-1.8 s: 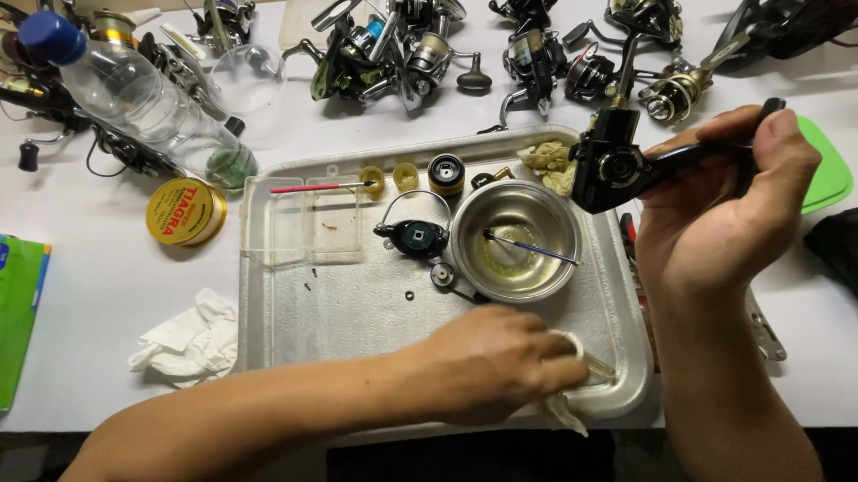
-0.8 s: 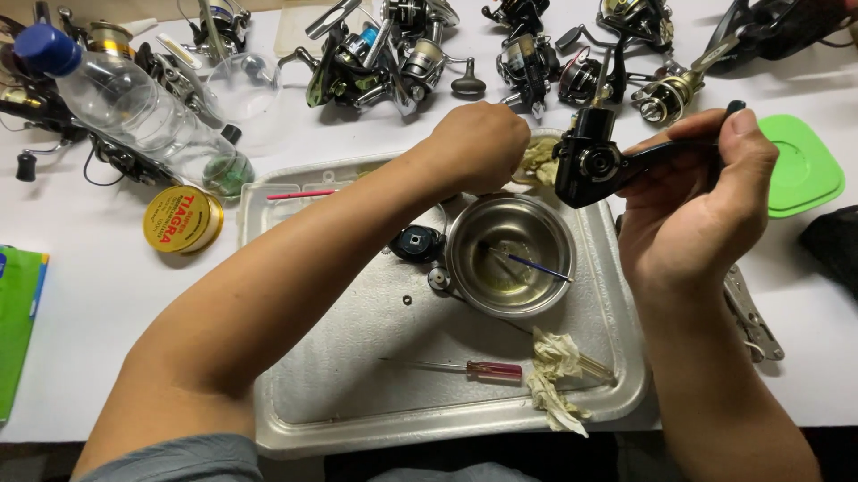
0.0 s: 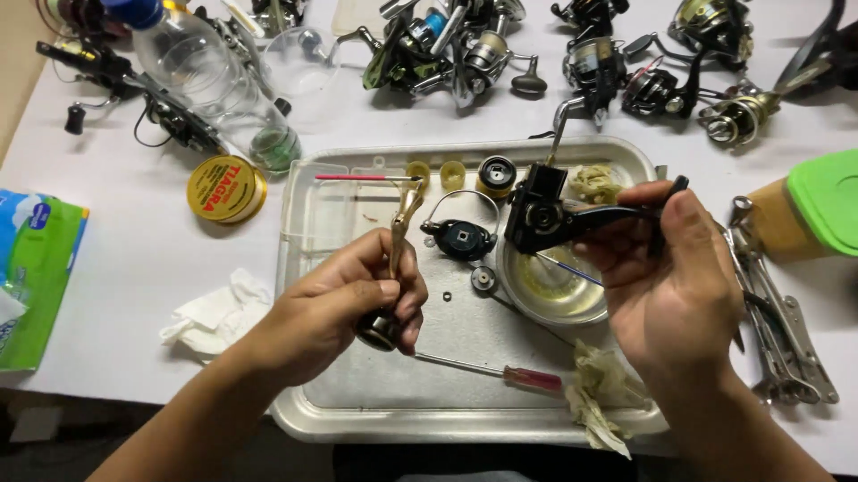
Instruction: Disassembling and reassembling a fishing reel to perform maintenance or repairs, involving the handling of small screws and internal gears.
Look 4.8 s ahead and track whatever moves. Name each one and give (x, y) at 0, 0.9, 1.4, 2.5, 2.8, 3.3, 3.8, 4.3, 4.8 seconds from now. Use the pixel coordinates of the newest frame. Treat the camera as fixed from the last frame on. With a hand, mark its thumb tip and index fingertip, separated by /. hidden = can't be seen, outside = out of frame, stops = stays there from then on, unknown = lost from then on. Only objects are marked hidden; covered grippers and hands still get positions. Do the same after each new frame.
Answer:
black fishing reel body: (544, 217) (469, 249) (459, 242) (482, 244) (470, 271) (479, 271) (491, 264) stops
gold reel handle with black knob: (397, 254) (410, 297) (400, 309) (422, 297) (393, 286) (415, 303) (435, 310) (438, 314) (429, 295)
left hand: (397, 286)/(405, 281) (428, 305)/(420, 337) (422, 265)/(437, 309) (422, 363)/(402, 334) (367, 257)/(345, 244) (404, 310)/(382, 298) (447, 362)/(416, 345) (452, 373)/(432, 359) (412, 325)/(397, 323)
right hand: (680, 199)/(628, 201) (572, 287)/(549, 270) (494, 343)/(495, 311) (523, 303)/(523, 293) (524, 331)/(517, 322) (521, 334)/(522, 326) (526, 325)/(526, 321) (539, 311)/(533, 301) (556, 301)/(547, 297)

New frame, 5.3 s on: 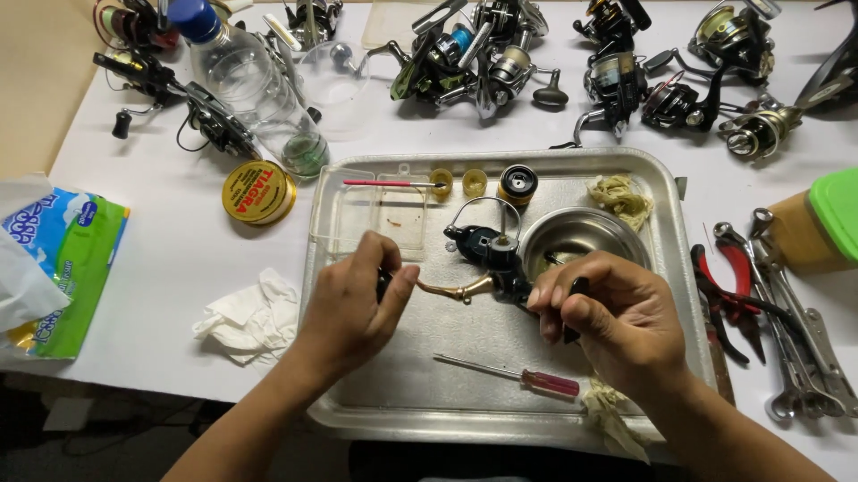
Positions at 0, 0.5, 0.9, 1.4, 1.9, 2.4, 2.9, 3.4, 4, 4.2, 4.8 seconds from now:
black fishing reel body: (507, 269) (494, 282) (503, 275) (494, 284) (499, 259) (504, 252) (498, 270) (485, 287) (488, 287) (490, 287) (503, 269)
gold reel handle with black knob: (440, 291) (434, 305) (453, 315) (452, 322) (459, 310) (454, 306) (442, 297) (453, 298) (461, 297) (462, 296) (450, 317)
left hand: (412, 269)/(393, 269) (401, 268)/(377, 270) (453, 356)/(430, 355) (448, 343)/(426, 339) (473, 385)/(451, 360) (458, 360)/(432, 331) (442, 321)/(417, 305) (444, 281)/(416, 290) (450, 271)/(423, 285) (455, 269)/(427, 280) (479, 303)/(471, 304)
right hand: (572, 305)/(561, 303) (550, 321)/(541, 319) (543, 313)/(541, 318) (542, 313)/(539, 321) (554, 310)/(550, 304) (567, 299)/(564, 300) (539, 314)/(534, 313) (552, 307)/(539, 327) (562, 291)/(552, 327) (562, 291)/(552, 327) (575, 335)/(552, 360)

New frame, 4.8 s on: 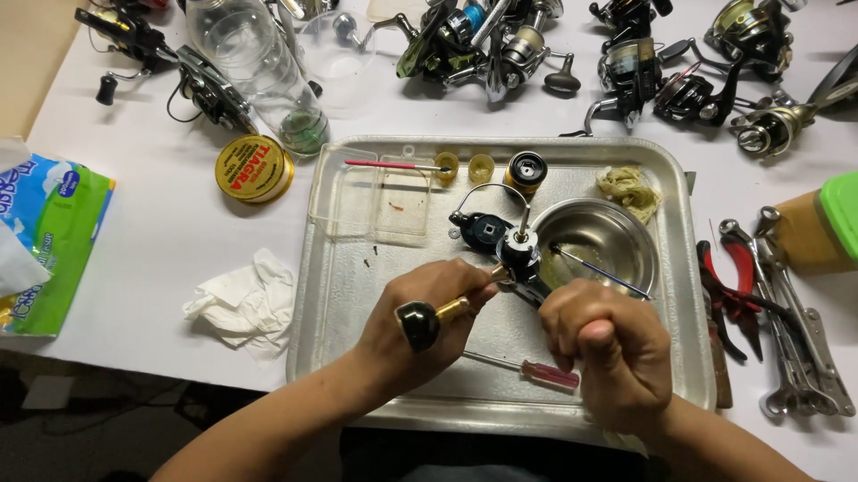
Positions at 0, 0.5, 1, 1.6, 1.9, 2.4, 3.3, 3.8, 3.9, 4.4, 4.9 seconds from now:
black fishing reel body: (520, 258) (534, 275) (532, 278) (545, 270) (550, 269) (547, 277) (546, 281) (529, 292) (533, 291) (530, 282) (532, 277)
gold reel handle with black knob: (459, 305) (471, 307) (490, 304) (496, 290) (511, 291) (480, 295) (491, 312) (497, 319) (504, 314) (479, 301) (463, 293)
left hand: (489, 292)/(481, 293) (512, 352)/(494, 281) (479, 300)/(450, 307) (495, 252)/(471, 256) (506, 274)/(472, 283) (464, 252)/(445, 267) (459, 292)/(432, 304) (469, 316)/(475, 296) (472, 309)/(486, 285) (506, 285)/(519, 273) (499, 280)/(512, 258)
right hand: (597, 330)/(567, 353) (614, 337)/(579, 381) (601, 336)/(581, 386) (626, 307)/(595, 362) (628, 308)/(598, 364) (652, 335)/(605, 381) (680, 274)/(646, 342) (665, 231)/(640, 309) (665, 229)/(641, 302) (687, 255)/(635, 323) (678, 298)/(610, 352)

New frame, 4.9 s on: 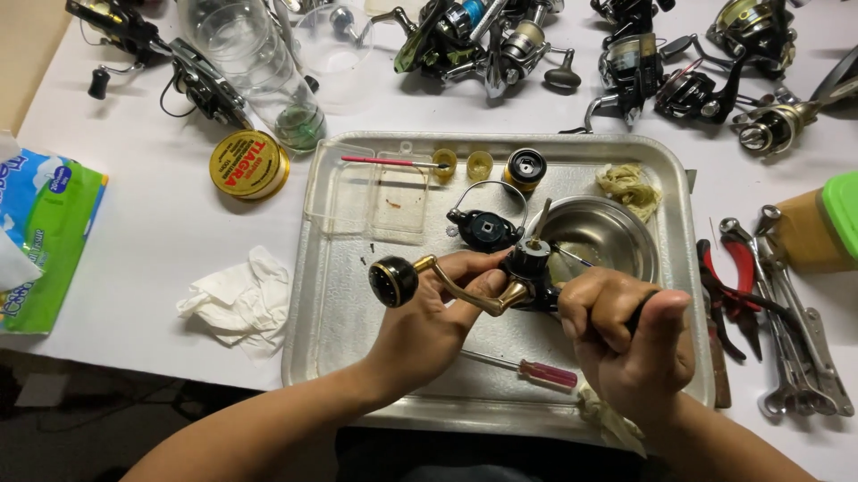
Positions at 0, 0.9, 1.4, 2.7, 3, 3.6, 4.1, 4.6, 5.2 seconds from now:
black fishing reel body: (531, 276) (531, 274) (538, 270) (544, 276) (578, 252) (563, 255) (537, 271) (545, 272) (536, 273)
gold reel handle with black knob: (461, 292) (503, 295) (497, 290) (492, 300) (501, 299) (488, 298) (496, 295) (472, 285) (494, 302)
left hand: (498, 279)/(511, 256) (493, 288)/(471, 286) (484, 259)/(465, 260) (469, 267)/(448, 272) (498, 347)/(476, 334) (478, 344)/(456, 321) (495, 330)/(477, 308) (441, 267)/(427, 258) (489, 341)/(468, 316)
right hand: (680, 298)/(610, 352) (630, 287)/(598, 346) (633, 287)/(602, 340) (641, 323)/(602, 372) (667, 303)/(620, 346) (661, 291)/(618, 343) (614, 295)/(597, 347) (629, 307)/(603, 358) (613, 296)/(593, 350)

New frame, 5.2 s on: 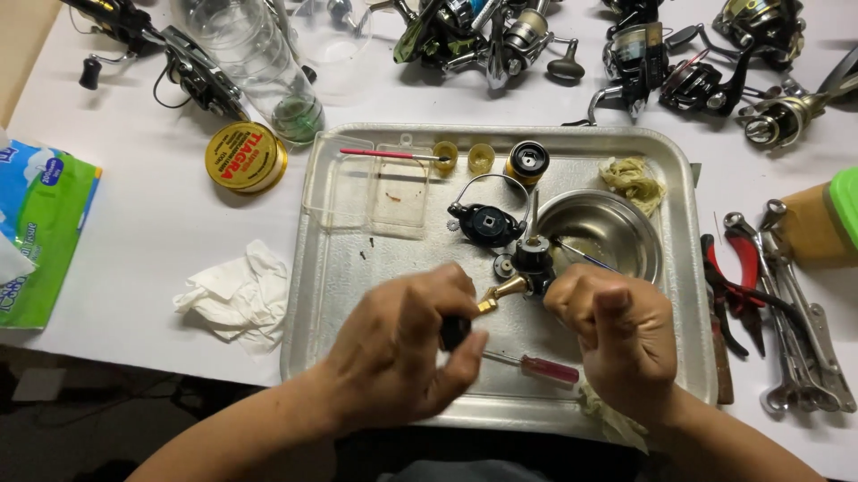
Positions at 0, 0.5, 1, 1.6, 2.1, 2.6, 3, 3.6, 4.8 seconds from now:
black fishing reel body: (535, 266) (540, 264) (533, 265) (523, 276) (515, 277) (512, 296) (510, 303) (549, 252) (525, 269)
gold reel handle with black knob: (492, 296) (490, 312) (489, 318) (458, 287) (484, 346) (495, 378) (502, 392) (494, 304) (459, 284)
left hand: (487, 336)/(465, 310) (496, 413)/(469, 375) (504, 434)/(478, 377) (426, 250)/(400, 243) (438, 254)/(443, 240) (486, 285)/(488, 283) (486, 292)/(482, 289) (500, 393)/(479, 351) (437, 270)/(420, 257)
right hand: (613, 290)/(592, 345) (620, 276)/(601, 335) (617, 282)/(596, 340) (618, 304)/(592, 357) (646, 293)/(606, 351) (674, 293)/(620, 362) (673, 291)/(622, 359) (661, 281)/(612, 335) (603, 311)/(579, 359)

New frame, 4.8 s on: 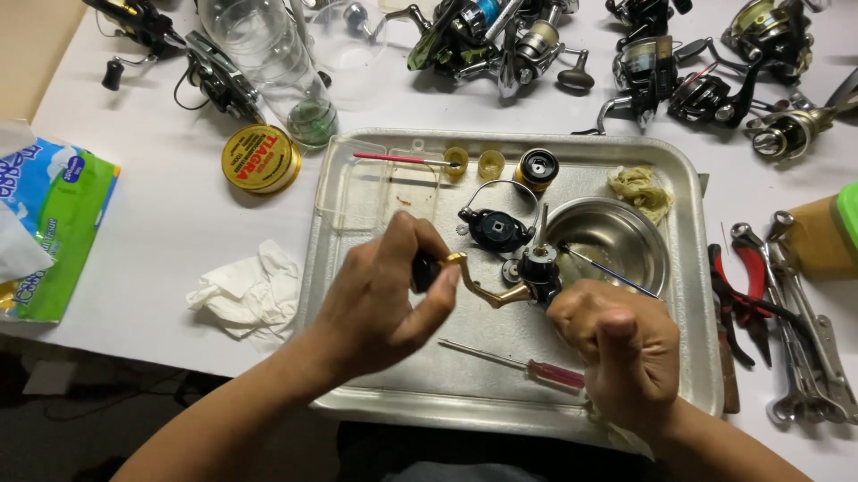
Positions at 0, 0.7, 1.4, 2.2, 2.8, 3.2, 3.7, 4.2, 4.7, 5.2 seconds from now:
black fishing reel body: (540, 274) (561, 264) (544, 266) (540, 263) (540, 271) (539, 277) (536, 279) (521, 292) (533, 291) (532, 291)
gold reel handle with black knob: (475, 288) (489, 285) (491, 310) (485, 307) (471, 294) (474, 319) (496, 343) (468, 324) (472, 333) (496, 357)
left hand: (453, 273)/(436, 260) (452, 293)/(438, 278) (488, 379)/(477, 355) (481, 382)/(470, 345) (436, 298)/(413, 282) (447, 364)/(419, 340) (484, 458)/(480, 403) (453, 352)/(426, 314) (433, 370)/(405, 348) (457, 457)/(458, 410)
right hand: (619, 316)/(593, 364) (658, 314)/(612, 361) (613, 313)/(592, 362) (612, 318)/(593, 359) (653, 293)/(621, 350) (672, 280)/(631, 344) (660, 283)/(629, 346) (639, 308)/(614, 362) (679, 281)/(635, 349) (681, 266)/(644, 341)

